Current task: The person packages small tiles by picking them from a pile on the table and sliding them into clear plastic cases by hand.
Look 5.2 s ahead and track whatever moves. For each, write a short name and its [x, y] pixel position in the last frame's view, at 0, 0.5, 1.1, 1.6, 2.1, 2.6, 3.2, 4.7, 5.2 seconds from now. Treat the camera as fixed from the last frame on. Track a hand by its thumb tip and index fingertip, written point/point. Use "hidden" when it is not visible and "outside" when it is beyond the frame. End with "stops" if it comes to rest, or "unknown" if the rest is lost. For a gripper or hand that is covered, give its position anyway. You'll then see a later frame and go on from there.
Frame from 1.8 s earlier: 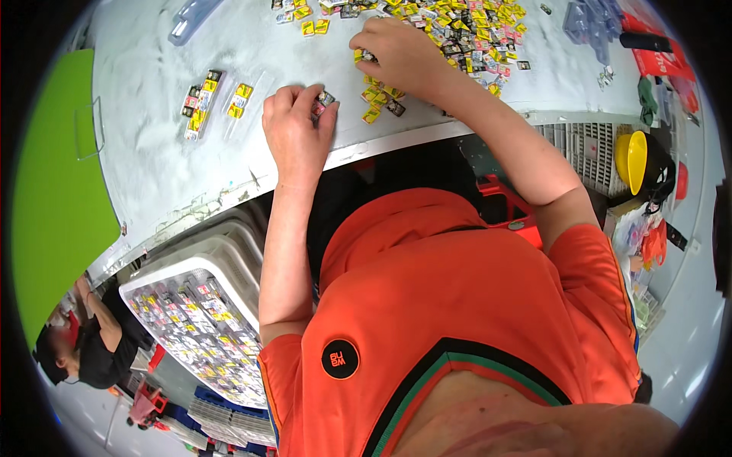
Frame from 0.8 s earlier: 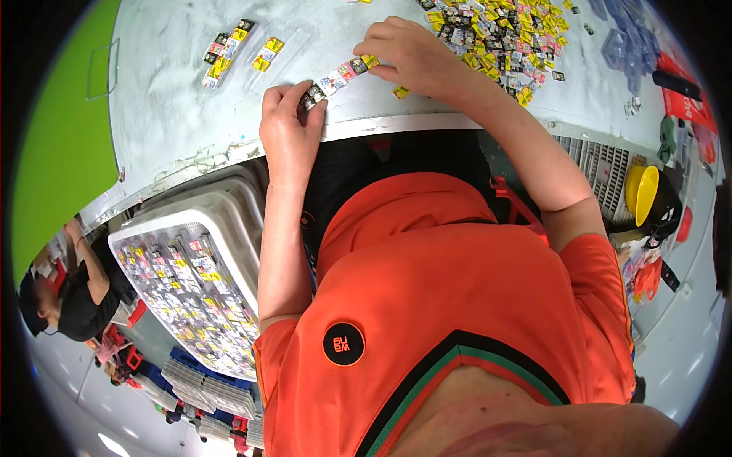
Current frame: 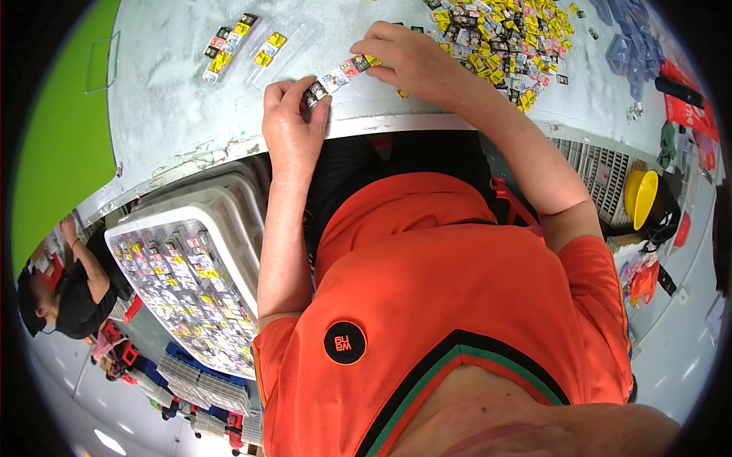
row of small tiles, black and yellow ends: [340, 78] [335, 77] [335, 78] [336, 76] [340, 74] [349, 75] [303, 56] [298, 57] [297, 58]
left hand: [326, 101]/[313, 80] [333, 96]/[318, 76] [328, 104]/[312, 76] [323, 101]/[312, 82] [327, 100]/[314, 77] [334, 97]/[323, 78] [284, 77]/[270, 63] [270, 86]/[263, 81] [269, 86]/[263, 80]
right hand: [370, 71]/[357, 53] [359, 75]/[346, 61] [365, 72]/[350, 55] [375, 70]/[359, 54] [377, 67]/[358, 50] [372, 73]/[359, 56] [316, 42]/[303, 33] [316, 30]/[318, 30] [311, 33]/[311, 32]

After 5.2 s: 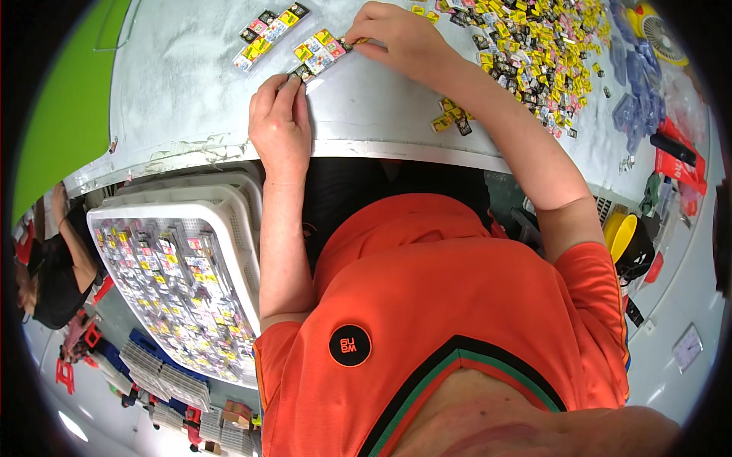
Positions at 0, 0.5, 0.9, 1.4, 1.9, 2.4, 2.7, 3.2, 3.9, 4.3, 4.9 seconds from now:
row of small tiles, black and yellow ends: [324, 61] [317, 65] [319, 63] [320, 59] [322, 62] [272, 36] [270, 36] [277, 21] [281, 29] stops
clear plastic case with yellow and white tiles: [319, 54] [319, 54] [319, 54] [319, 54] [319, 58] [270, 35] [267, 33] [274, 20] [277, 28] stops
left hand: [301, 87]/[296, 78] [302, 86]/[297, 78] [303, 87]/[299, 77] [307, 98]/[296, 78] [287, 91]/[280, 76] [245, 75]/[236, 65] [243, 73]/[232, 62] [279, 43]/[267, 24] outside outside [457, 9]/[452, 3]
right hand: [359, 42]/[359, 41] [341, 55]/[342, 52] [351, 72]/[335, 58] [357, 64]/[337, 38] [361, 34]/[348, 19] [307, 5]/outside [306, 8]/outside [396, 4]/outside [456, 134]/[449, 114] [401, 133]/[390, 101] [484, 43]/[480, 19]

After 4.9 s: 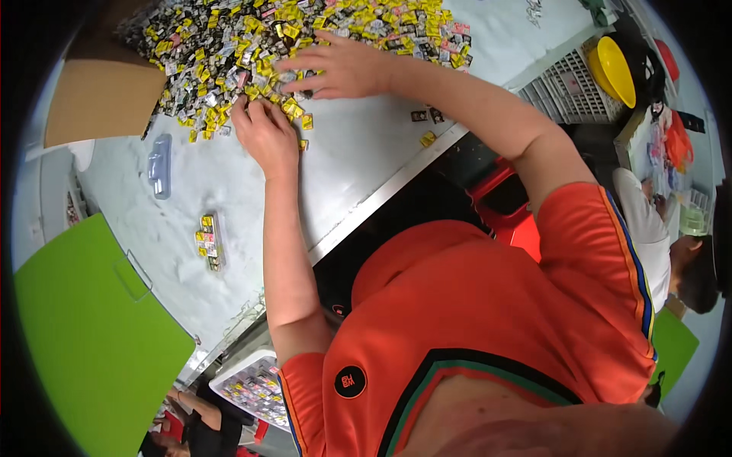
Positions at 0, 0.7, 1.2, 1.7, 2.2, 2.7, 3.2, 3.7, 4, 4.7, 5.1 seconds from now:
clear plastic case: [201, 171] [270, 206] [270, 221] [270, 221] [270, 221] [270, 221] [270, 221] [272, 205] [266, 203] [261, 210] [261, 210]
left hand: [273, 103]/[266, 105] [286, 215]/[278, 212] [328, 206]/[320, 193] [322, 161]/[311, 148] [286, 215]/[273, 208] [272, 138]/[266, 120] [328, 172]/[315, 147] [294, 213]/[280, 193] [284, 203]/[270, 189] [318, 186]/[311, 174] [333, 199]/[319, 180]
right hand: [316, 95]/[289, 89] [316, 143]/[295, 139] [364, 130]/[342, 108] [380, 96]/[372, 64] [347, 158]/[321, 140] [360, 146]/[338, 135] [377, 158]/[365, 144] [341, 157]/[328, 146] [338, 172]/[316, 158] [343, 177]/[331, 171] [339, 167]/[326, 163]

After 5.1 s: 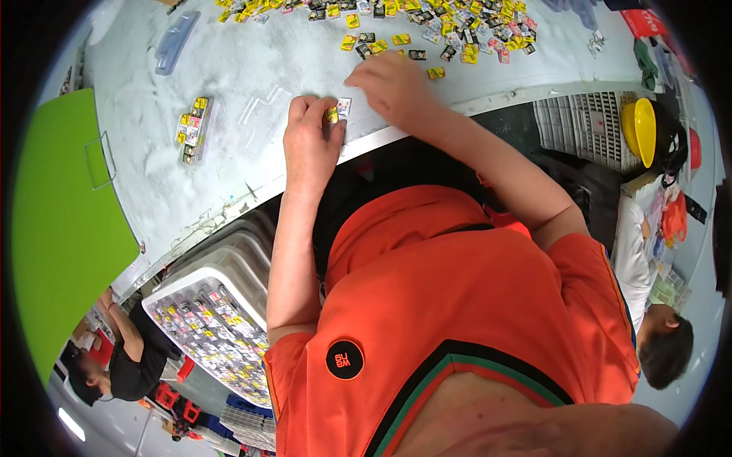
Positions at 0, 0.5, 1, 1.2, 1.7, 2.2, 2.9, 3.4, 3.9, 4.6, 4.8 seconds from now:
short row of three tiles: [340, 111] [337, 113] [342, 111] [320, 113] [258, 117] [252, 114] stops
left hand: [341, 125]/[335, 99] [344, 122]/[335, 101] [345, 119]/[339, 100] [323, 125]/[315, 108] [264, 125]/[252, 114] [259, 126]/[249, 120] [255, 126]/[249, 125] [258, 119]/[248, 125] [335, 109]/[331, 93] [342, 114]/[337, 93] [339, 118]/[327, 102]
right hand: [361, 93]/[350, 84] [365, 102]/[352, 93] [358, 111]/[346, 99] [339, 113]/[323, 99] [279, 110]/[267, 103] [274, 109]/[264, 106] [269, 109]/[265, 105] [340, 100]/[324, 91] [389, 76]/[377, 54] [372, 78]/[355, 66] [365, 82]/[346, 74]

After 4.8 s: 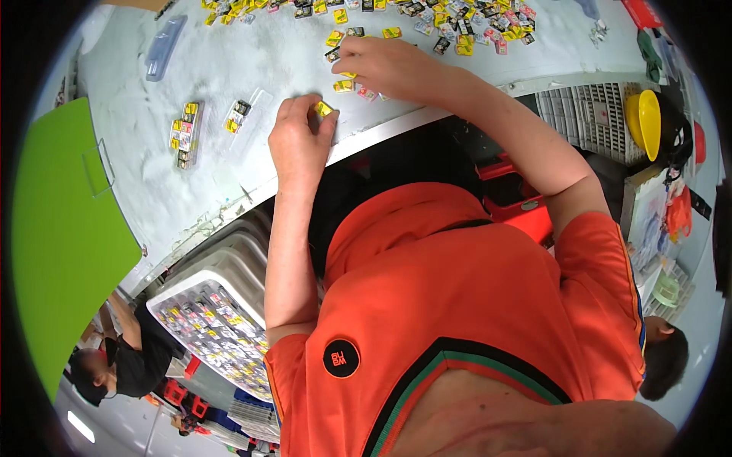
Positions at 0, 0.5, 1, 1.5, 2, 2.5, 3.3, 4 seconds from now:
row of small tiles, yellow ends: [323, 110] [329, 100] [321, 110] [325, 114] [336, 108] [347, 102] stops
right hand: [359, 78]/[339, 71] [344, 102]/[334, 89] [344, 75]/[330, 65] [393, 85]/[381, 67] [387, 103]/[387, 82] [373, 110]/[365, 92] [366, 98]/[352, 83] [382, 58]/[361, 44]

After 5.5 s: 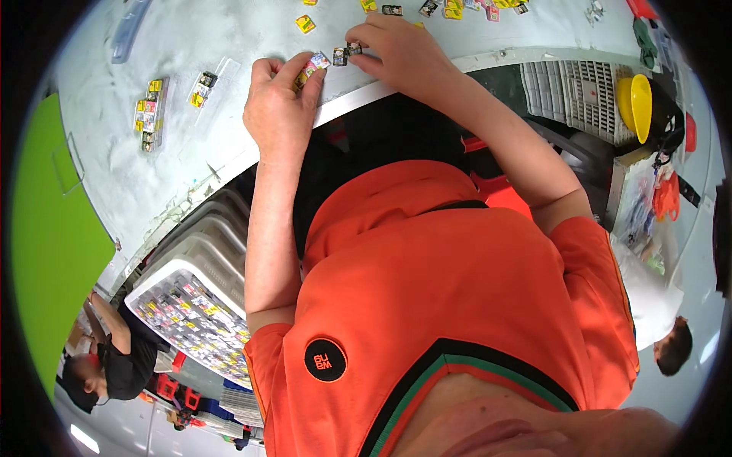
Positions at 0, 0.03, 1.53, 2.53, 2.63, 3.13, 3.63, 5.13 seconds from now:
row of small tiles, yellow ends: [315, 65] [315, 65] [314, 68] [321, 62] [322, 61] [319, 63] [323, 61] [225, 94]
left hand: [321, 72]/[308, 57] [321, 72]/[308, 57] [304, 88]/[294, 70] [306, 85]/[295, 66] [308, 84]/[296, 66] [310, 83]/[299, 65] [313, 82]/[301, 66] [225, 115]/[211, 106]
right hand: [353, 62]/[349, 42] [352, 63]/[349, 43] [313, 26]/[304, 15] [356, 56]/[341, 38] [354, 58]/[340, 40] [349, 60]/[329, 42] [361, 52]/[344, 32] [248, 77]/[229, 75]

